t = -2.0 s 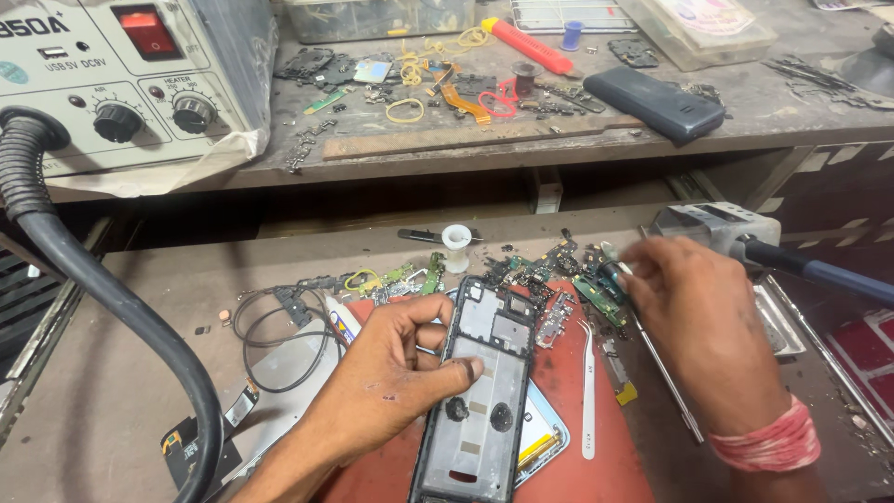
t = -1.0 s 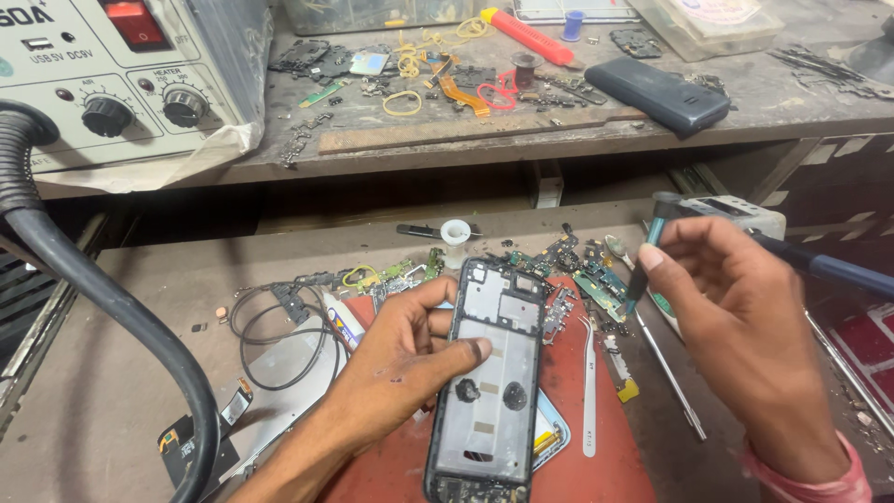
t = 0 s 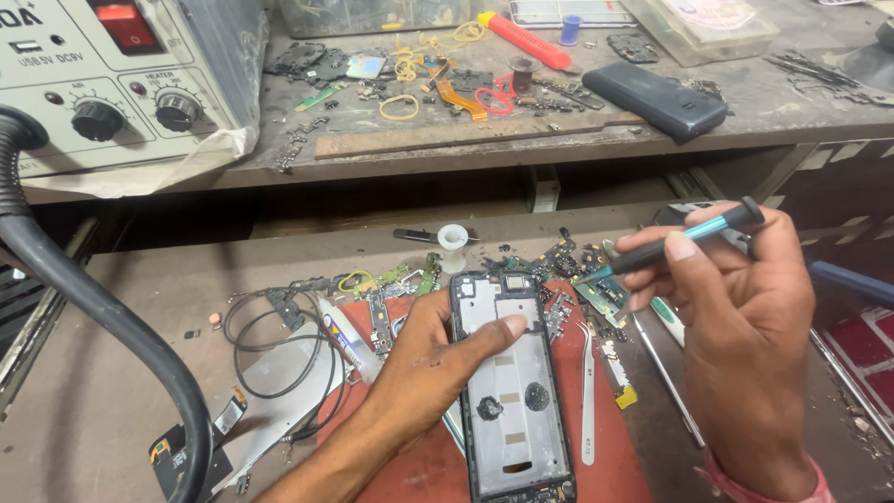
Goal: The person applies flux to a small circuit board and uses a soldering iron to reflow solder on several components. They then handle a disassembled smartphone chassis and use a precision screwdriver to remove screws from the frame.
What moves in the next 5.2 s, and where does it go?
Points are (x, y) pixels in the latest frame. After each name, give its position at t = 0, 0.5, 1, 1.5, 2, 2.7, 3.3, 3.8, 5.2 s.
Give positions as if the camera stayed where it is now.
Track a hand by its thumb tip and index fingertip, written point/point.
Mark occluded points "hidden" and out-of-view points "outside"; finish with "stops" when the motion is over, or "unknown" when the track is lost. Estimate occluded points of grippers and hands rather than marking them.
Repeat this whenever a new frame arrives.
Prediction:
black and teal precision screwdriver: (668, 246) (634, 247) (626, 247) (623, 265) (616, 268) (618, 273) (626, 276) (637, 273) (633, 287)
left hand: (518, 325)/(525, 321) (518, 334)/(524, 331) (514, 334)/(522, 323) (512, 338)/(522, 326) (510, 340)/(521, 341) (513, 346)/(518, 351) (512, 345)/(515, 352) (514, 346)/(516, 352) (514, 353)/(524, 346)
right hand: (680, 239)/(686, 221) (639, 244)/(677, 189) (627, 245)/(664, 191) (610, 239)/(646, 244) (603, 262)/(624, 238) (593, 285)/(633, 250) (604, 275)/(662, 252) (606, 267)/(671, 252) (617, 281)/(660, 252)

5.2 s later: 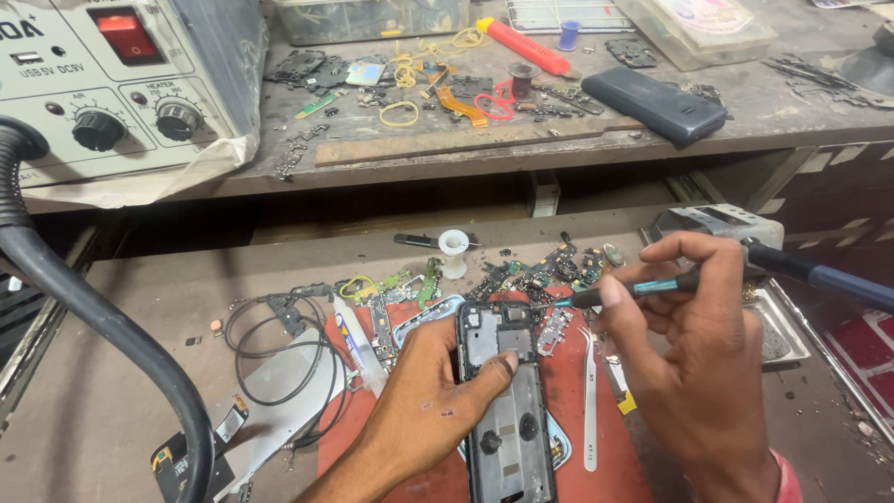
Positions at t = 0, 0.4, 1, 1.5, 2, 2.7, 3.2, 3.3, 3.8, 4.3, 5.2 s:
black and teal precision screwdriver: (629, 292) (625, 297) (639, 304) (623, 319) (588, 325) (588, 329) (592, 313) (594, 298) (580, 279) stops
right hand: (613, 286)/(655, 257) (618, 295)/(654, 266) (631, 301)/(668, 271) (611, 307)/(599, 282) (537, 333)/(545, 308) (543, 337)/(550, 318) (568, 325)/(556, 300) (588, 311)/(571, 269) (581, 278)/(610, 218) (582, 279)/(611, 224) (573, 290)/(592, 249)

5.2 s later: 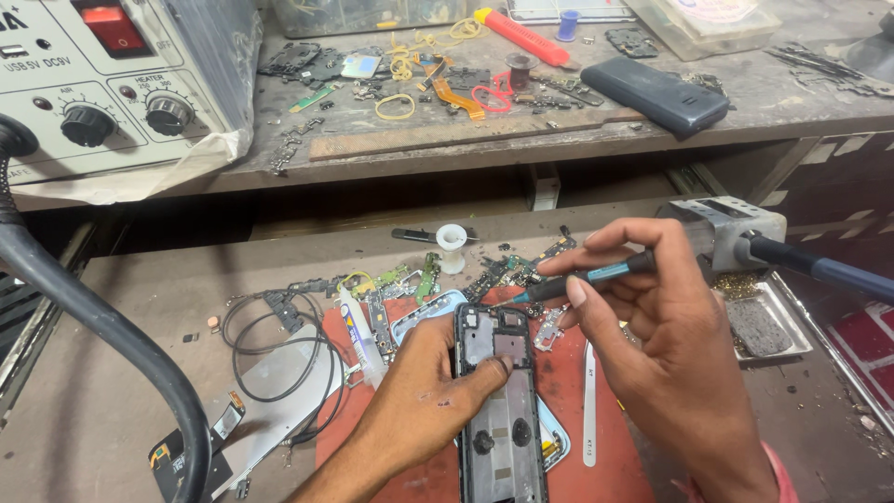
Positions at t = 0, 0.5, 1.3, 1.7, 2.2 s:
black smartphone chassis: (500, 411) (498, 410) (499, 417) (500, 417) (482, 420)
black and teal precision screwdriver: (580, 279) (577, 285) (571, 284) (578, 290) (583, 306)
left hand: (505, 363)/(521, 334) (503, 363)/(505, 359) (505, 374)/(525, 300) (506, 373)/(523, 304) (521, 346)/(547, 287)
right hand: (573, 285)/(593, 243) (561, 294)/(594, 269) (564, 299)/(588, 261) (580, 287)/(584, 276) (561, 306)/(550, 303)

